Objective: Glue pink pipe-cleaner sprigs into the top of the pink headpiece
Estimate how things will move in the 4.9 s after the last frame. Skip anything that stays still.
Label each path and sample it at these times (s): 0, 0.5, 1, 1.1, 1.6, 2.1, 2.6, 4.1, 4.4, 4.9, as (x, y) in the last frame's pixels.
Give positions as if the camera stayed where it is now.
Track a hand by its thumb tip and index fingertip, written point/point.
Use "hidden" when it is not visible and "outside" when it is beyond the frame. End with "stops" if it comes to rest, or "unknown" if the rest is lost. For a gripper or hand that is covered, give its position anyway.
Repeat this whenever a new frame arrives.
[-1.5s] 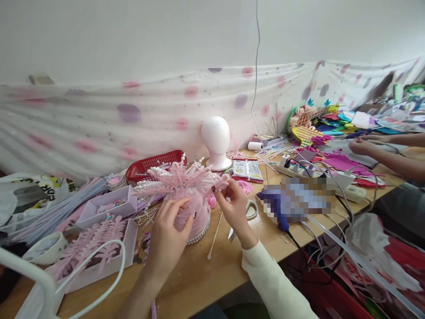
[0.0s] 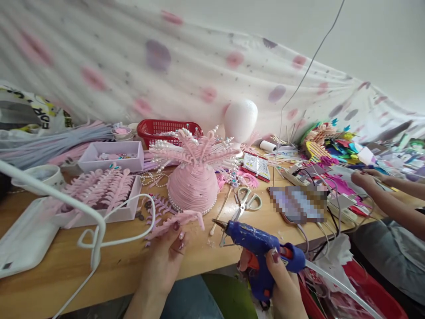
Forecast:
blue hot glue gun: (264, 248) (258, 248) (257, 250) (256, 248) (257, 252) (256, 252) (254, 251) (267, 210) (265, 210) (269, 206)
left hand: (180, 223)/(170, 221) (178, 231)/(170, 227) (177, 229)/(169, 226) (176, 231)/(169, 227) (176, 230)/(168, 229) (176, 228)/(169, 224) (177, 227)/(168, 226) (178, 225)/(168, 221) (178, 225)/(168, 222) (185, 226)/(173, 226)
right hand: (264, 246)/(239, 258) (258, 245)/(240, 257) (257, 249)/(236, 255) (254, 246)/(235, 257) (256, 254)/(238, 254) (251, 254)/(249, 276) (251, 252)/(242, 268) (256, 206)/(262, 222) (255, 207)/(259, 219) (259, 203)/(256, 208)

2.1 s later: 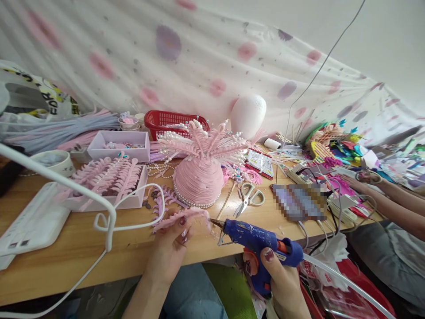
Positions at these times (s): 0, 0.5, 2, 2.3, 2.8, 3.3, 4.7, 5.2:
blue hot glue gun: (262, 244) (261, 242) (272, 206) (270, 205) (274, 203) (275, 203) (266, 189) (268, 194)
pink pipe-cleaner sprig with blue gem: (181, 216) (181, 216) (181, 211) (182, 212) (188, 214) (192, 217) (263, 233) (260, 226)
left hand: (186, 217)/(177, 214) (187, 216)/(176, 215) (188, 214)/(176, 210) (188, 214)/(176, 212) (194, 215)/(181, 215) (198, 219)/(188, 221) (268, 234)/(253, 227) (264, 225)/(249, 222)
right hand: (260, 244)/(254, 265) (260, 242)/(248, 257) (262, 201)/(266, 217) (261, 202)/(264, 213) (264, 199)/(261, 203) (266, 201)/(265, 209) (261, 190)/(260, 192) unknown

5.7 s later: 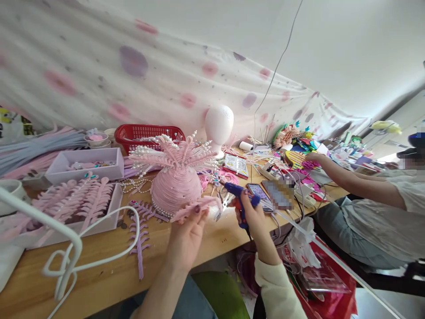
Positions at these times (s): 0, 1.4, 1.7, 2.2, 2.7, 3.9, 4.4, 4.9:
blue hot glue gun: (242, 198) hidden (248, 220) (260, 196) (255, 192) (257, 197) stops
pink pipe-cleaner sprig with blue gem: (197, 207) (175, 213) (175, 213) (171, 217) (182, 216) (241, 174) (212, 158) (212, 156)
left hand: (202, 208)/(194, 204) (180, 213)/(171, 212) (181, 211)/(171, 212) (181, 211)/(174, 212) (190, 212)/(180, 211) (222, 157)/(228, 148) (205, 143)/(200, 146) (207, 142)/(200, 144)

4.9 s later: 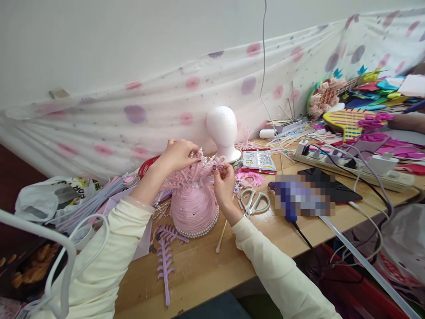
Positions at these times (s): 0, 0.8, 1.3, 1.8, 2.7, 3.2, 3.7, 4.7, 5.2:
pink pipe-cleaner sprig with blue gem: (212, 166) (208, 168) (208, 169) (208, 170) (208, 170) (210, 169) (210, 171) (211, 170) (208, 174)
wooden stick with glue-blob tip: (222, 235) (222, 235) (222, 235) (223, 232) (171, 167) (194, 155) (204, 154) (180, 160) (210, 166)
left hand: (200, 156)/(197, 159) (202, 157)/(199, 161) (193, 160)/(194, 160) (220, 217)/(222, 222) (181, 198)/(183, 196) (195, 177)/(200, 173) (197, 178)/(202, 175) (191, 181)/(196, 178) (196, 181)/(201, 179)
right hand: (214, 166)/(218, 165) (210, 171)/(211, 169) (209, 173)/(211, 169) (208, 173)/(211, 170) (209, 173)/(209, 169) (208, 172)/(209, 170) (209, 172)/(209, 169) (210, 172)/(213, 168) (212, 176)/(215, 172)

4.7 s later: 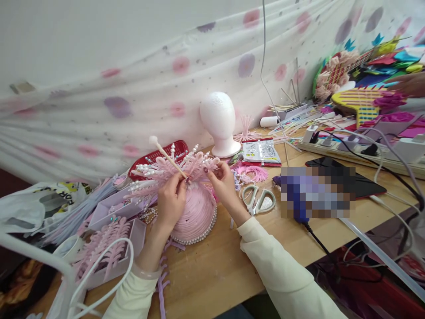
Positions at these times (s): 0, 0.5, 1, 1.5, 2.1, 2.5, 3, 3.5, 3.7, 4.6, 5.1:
wooden stick with glue-blob tip: (169, 158) (204, 163) (216, 174) (213, 176) (220, 177) (219, 188) (218, 187) (217, 181) (219, 179) (210, 181) (206, 182)
left hand: (183, 181)/(189, 178) (189, 181)/(194, 179) (187, 202)/(193, 200) (186, 208)/(195, 200) (187, 208)/(194, 200) stops
right hand: (205, 169)/(209, 165) (206, 175)/(210, 170) (219, 166)/(212, 178) (212, 172)/(207, 185) (213, 173)/(208, 183) (204, 182)/(202, 191) (210, 180)/(205, 189) (214, 178)/(209, 185) (216, 176)/(213, 182) unknown

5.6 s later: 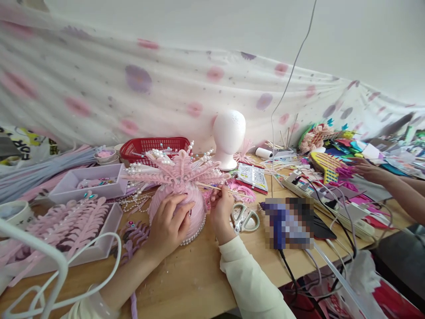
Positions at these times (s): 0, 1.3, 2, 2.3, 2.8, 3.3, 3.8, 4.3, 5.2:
wooden stick with glue-blob tip: (211, 187) (216, 189) (220, 193) (221, 194) (224, 194) (224, 195) (232, 196) (228, 201) hidden
right hand: (222, 183)/(217, 191) (218, 182)/(215, 191) (221, 186)/(218, 193) (216, 184)/(214, 196) (221, 183)/(220, 192) (219, 183)/(213, 195) (231, 184)/(221, 191) (222, 186)/(212, 193) unknown

